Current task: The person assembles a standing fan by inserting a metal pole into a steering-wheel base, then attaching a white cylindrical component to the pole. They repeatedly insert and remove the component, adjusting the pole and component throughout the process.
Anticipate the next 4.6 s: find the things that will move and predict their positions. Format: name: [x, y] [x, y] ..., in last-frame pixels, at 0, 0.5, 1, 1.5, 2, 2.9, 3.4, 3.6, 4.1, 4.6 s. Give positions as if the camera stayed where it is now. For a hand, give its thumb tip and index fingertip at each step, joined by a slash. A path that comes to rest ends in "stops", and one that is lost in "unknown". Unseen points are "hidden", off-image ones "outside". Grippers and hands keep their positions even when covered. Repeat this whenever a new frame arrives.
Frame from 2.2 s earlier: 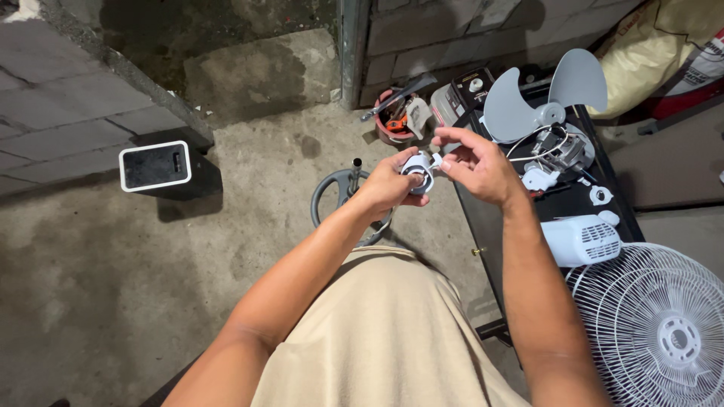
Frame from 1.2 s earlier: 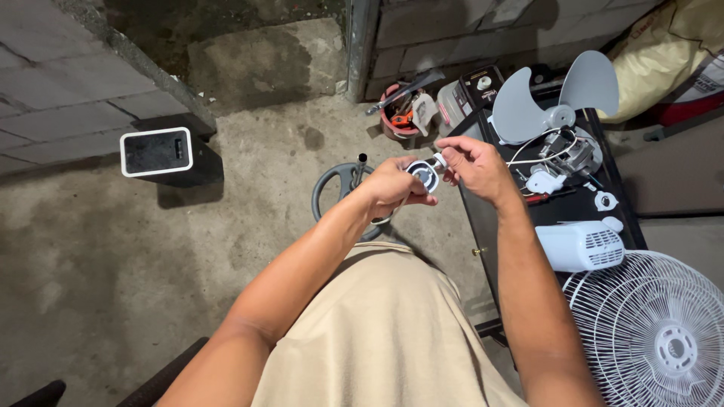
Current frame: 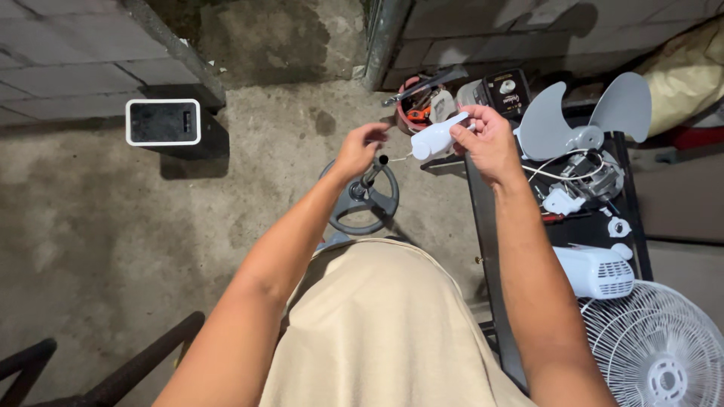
white cylindrical fan neck joint with knob: [437, 138] [404, 147] [390, 154] [378, 162] [381, 170] [387, 164] [389, 160] stops
left hand: [379, 146]/[390, 127] [386, 166]/[386, 153] [380, 167]/[375, 158] [377, 175]/[376, 139] [387, 181]/[389, 159] [385, 178]/[392, 151] [387, 171]/[396, 148] stops
right hand: [453, 130]/[457, 113] [416, 152]/[418, 128] [398, 160]/[394, 139] [388, 165]/[374, 146] [389, 170]/[378, 156] [391, 179]/[382, 178] [396, 178]/[379, 182] [398, 177]/[387, 179] stops

